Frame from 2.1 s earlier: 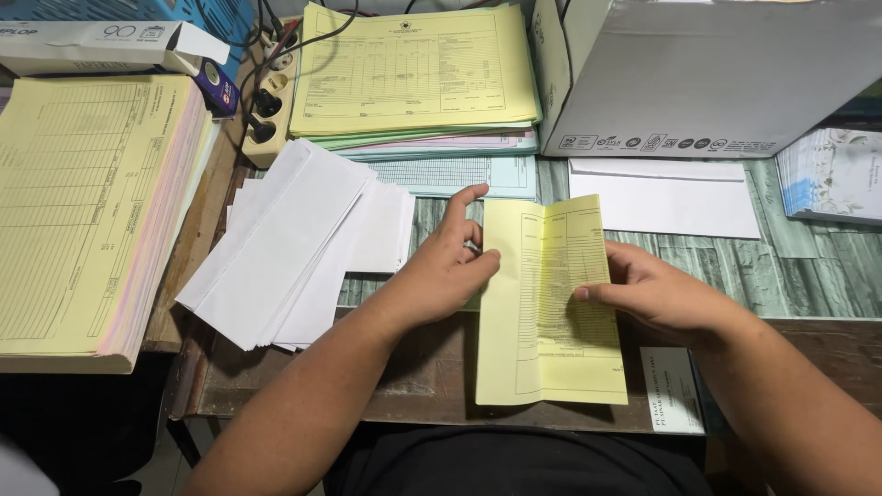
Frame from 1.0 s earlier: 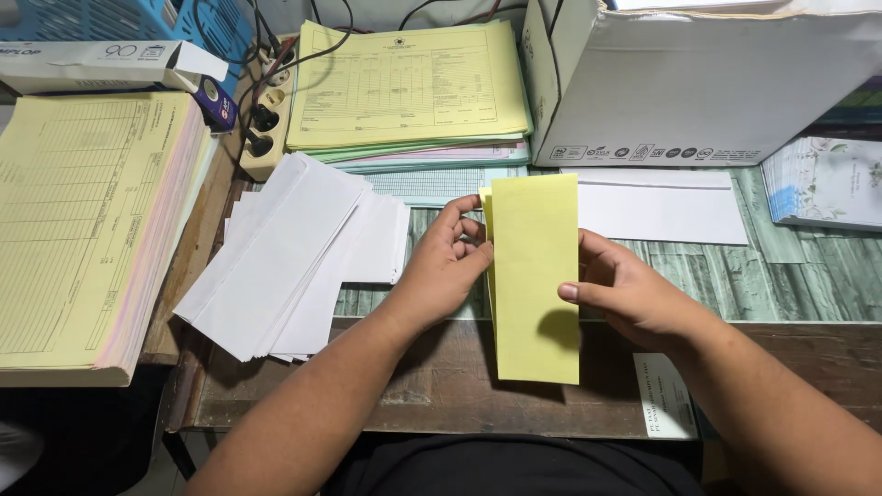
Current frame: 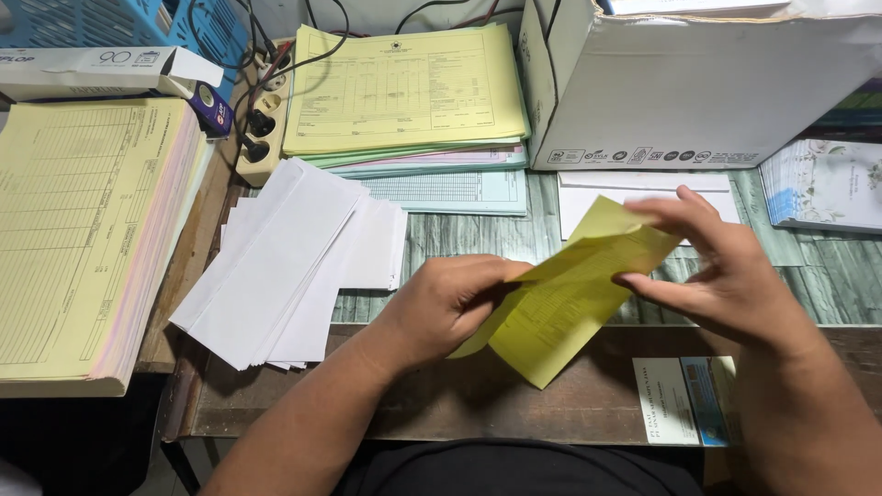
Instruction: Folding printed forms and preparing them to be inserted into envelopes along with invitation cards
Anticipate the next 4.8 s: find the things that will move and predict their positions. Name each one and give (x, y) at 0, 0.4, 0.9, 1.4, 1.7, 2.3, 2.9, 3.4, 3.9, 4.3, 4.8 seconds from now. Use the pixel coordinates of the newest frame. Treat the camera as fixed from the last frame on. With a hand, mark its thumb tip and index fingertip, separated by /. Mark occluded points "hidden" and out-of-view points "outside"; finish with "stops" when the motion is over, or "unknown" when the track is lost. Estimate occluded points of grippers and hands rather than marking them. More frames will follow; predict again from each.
yellow printed form: (565, 287) (547, 298) (593, 303) (602, 308) (597, 284) (578, 326) (546, 321) (536, 348) (542, 349) (542, 334) (538, 344)
left hand: (498, 292)/(539, 270) (490, 280)/(486, 259) (500, 316)/(528, 309) (516, 397)/(563, 278) (499, 345)/(520, 263) (448, 346)/(459, 355) (580, 356)/(548, 259) (560, 405)/(553, 308) (515, 375)/(468, 271) (549, 387)/(546, 290) (508, 404)/(499, 291)
right hand: (626, 290)/(634, 209) (623, 320)/(623, 289) (657, 273)/(647, 277) (686, 270)/(664, 277) (727, 280)/(718, 275) (690, 382)/(671, 326) (615, 377)/(642, 385) (553, 381)/(550, 297) (602, 354)/(599, 274) (545, 356)/(551, 278) (584, 382)/(606, 296)

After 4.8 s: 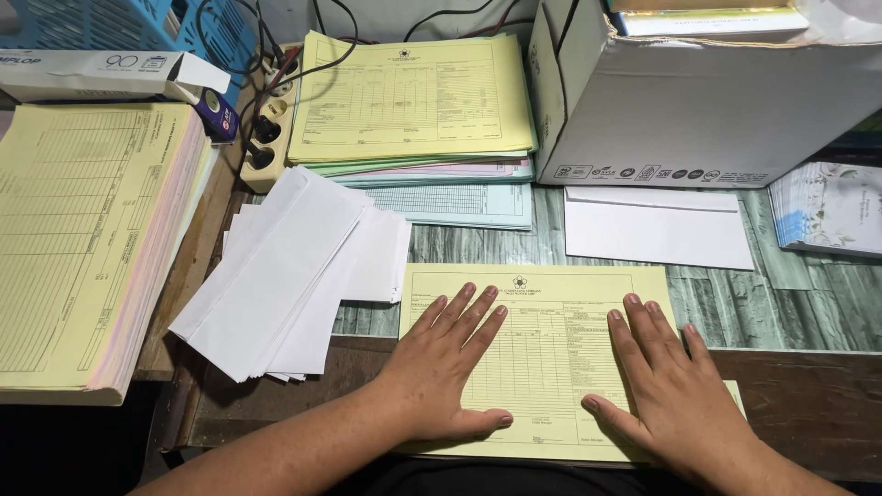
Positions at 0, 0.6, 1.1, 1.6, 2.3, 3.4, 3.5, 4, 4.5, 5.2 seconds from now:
yellow printed form: (543, 361) (545, 353) (542, 356) (538, 366) (528, 166) (432, 136) (430, 137) (430, 135) (411, 102) (411, 87)
left hand: (510, 420)/(506, 308) (553, 431)/(563, 319) (512, 425)/(507, 302) (495, 472)/(516, 389) (335, 179)/(367, 147) (408, 199)/(389, 172) (405, 190)/(387, 174) (412, 203)/(394, 192) (393, 207)/(375, 174) (395, 210)/(381, 184)
right hand: (588, 400)/(613, 315) (566, 375)/(578, 288) (597, 420)/(601, 324) (607, 488)/(586, 411) (681, 88)/(642, 78) (504, 142)/(494, 145) (505, 136)/(499, 140) (504, 138)/(498, 134) (483, 142)/(476, 124) (477, 156)/(457, 115)

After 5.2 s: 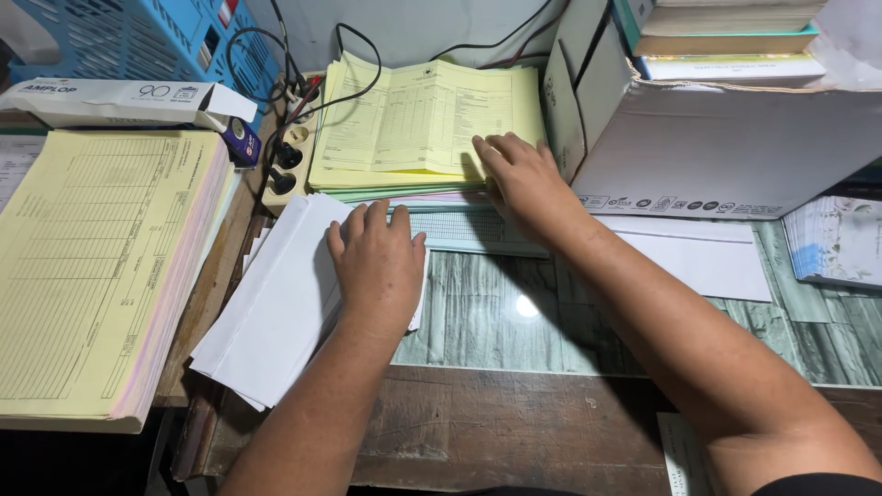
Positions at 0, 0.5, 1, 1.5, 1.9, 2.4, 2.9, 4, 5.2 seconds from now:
white envelope: (280, 298) (269, 299) (282, 297) (299, 305) (550, 308) (568, 280) (564, 302) (557, 330) (582, 359)
left hand: (415, 239)/(401, 213) (361, 278)/(343, 235) (337, 271)/(353, 268) (400, 255)/(389, 234) (581, 379)/(567, 381) (526, 269)/(456, 220) (549, 300)/(549, 298) (588, 358)/(506, 227) (553, 285)/(551, 300)
right hand: (495, 186)/(476, 147) (590, 324)/(561, 279) (587, 330)/(564, 292) (590, 324)/(569, 292) (589, 304)/(563, 271) (610, 305)/(601, 245) (589, 314)/(569, 272) (590, 317)/(575, 316) (634, 333)/(590, 273)

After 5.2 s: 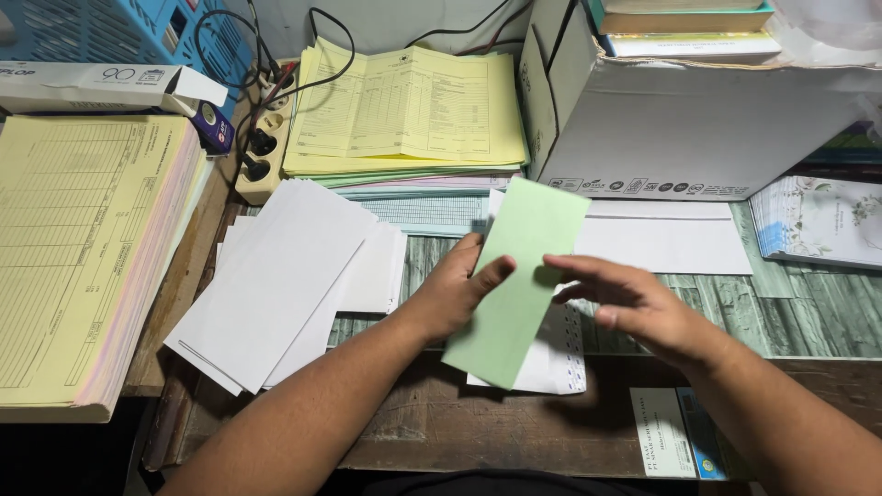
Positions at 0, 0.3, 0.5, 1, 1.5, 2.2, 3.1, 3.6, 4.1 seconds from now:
white envelope: (549, 331) (559, 287) (568, 268) (585, 301) (591, 310) (667, 233) (659, 232) (648, 235) (678, 236)
green printed form: (517, 282) (497, 268) (496, 259) (504, 268) (511, 266) (503, 261) (507, 268) (507, 269) (527, 290)
left hand: (521, 260)/(522, 277) (503, 233)/(504, 262) (493, 222)/(503, 244) (504, 232)/(510, 257) (508, 233)/(516, 258) (493, 237)/(512, 247) (499, 243)/(512, 262) (500, 244)/(512, 263) (526, 271)/(526, 257)
right hand: (601, 306)/(560, 250) (593, 251)/(612, 212) (620, 234)/(599, 243) (633, 219)/(577, 224) (567, 294)/(561, 234) (651, 218)/(636, 191) (686, 270)/(656, 221) (674, 280)/(647, 221) (608, 260)/(591, 246)

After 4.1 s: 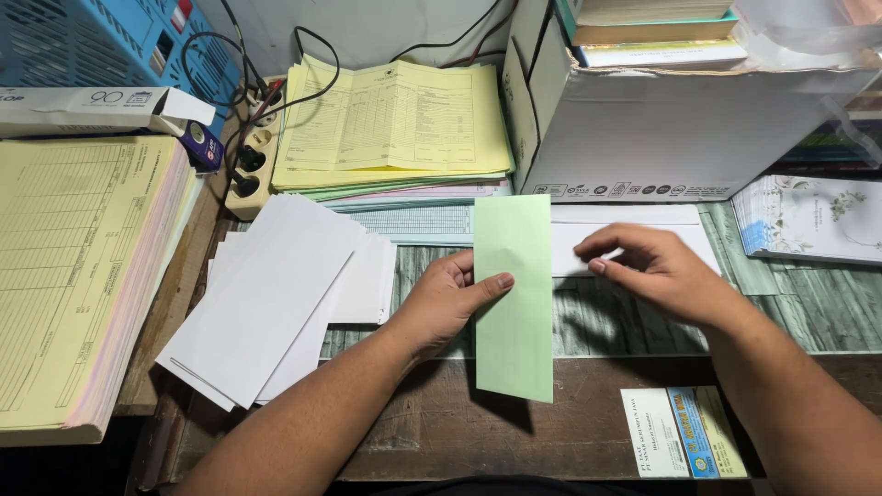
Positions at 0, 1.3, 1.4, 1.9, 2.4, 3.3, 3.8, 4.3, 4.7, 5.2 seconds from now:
green printed form: (514, 296) (533, 279) (537, 279) (535, 270) (544, 249) (532, 274) (541, 247) (522, 370) (543, 364) (537, 374)
left hand: (512, 278)/(512, 264) (512, 301)/(514, 283) (518, 300)/(518, 286) (486, 231)/(490, 255) (488, 250)/(448, 276) (482, 294)/(486, 295) (438, 247)/(445, 226) (430, 368)/(402, 272) (560, 427)/(557, 335) (550, 445)/(559, 352)
right hand: (593, 264)/(576, 251) (555, 289)/(542, 268) (565, 290)/(546, 268) (590, 264)/(571, 239) (601, 257)/(599, 248) (594, 264)/(597, 256) (678, 244)/(681, 204) (634, 362)/(641, 314) (629, 358)/(643, 268) (612, 392)/(584, 335)

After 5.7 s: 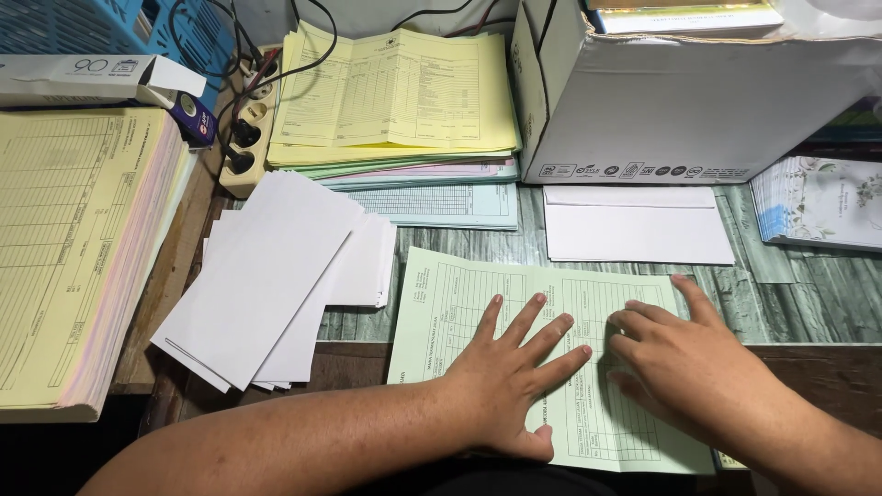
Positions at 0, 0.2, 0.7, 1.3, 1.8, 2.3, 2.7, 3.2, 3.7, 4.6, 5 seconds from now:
green printed form: (547, 361) (541, 362) (534, 367) (531, 366) (527, 369) (529, 366) (503, 218) (372, 119) (385, 129) (401, 97) (385, 83)
left hand: (554, 443)/(588, 348) (560, 444)/(572, 357) (543, 429)/(540, 323) (509, 394)/(467, 291) (501, 436)/(463, 317) (418, 448)/(422, 449) (302, 253)/(342, 210) (192, 167)/(223, 148) (261, 181)/(282, 187) (344, 242)/(256, 160) (346, 241)/(261, 161)
right hand: (616, 374)/(621, 352) (600, 364)/(596, 344) (557, 410)/(566, 315) (564, 366)/(610, 291) (577, 428)/(574, 329) (638, 459)/(606, 424) (710, 200)/(680, 185) (553, 134)/(542, 132) (498, 154)/(481, 157) (505, 163)/(492, 152) (415, 156)/(407, 109)

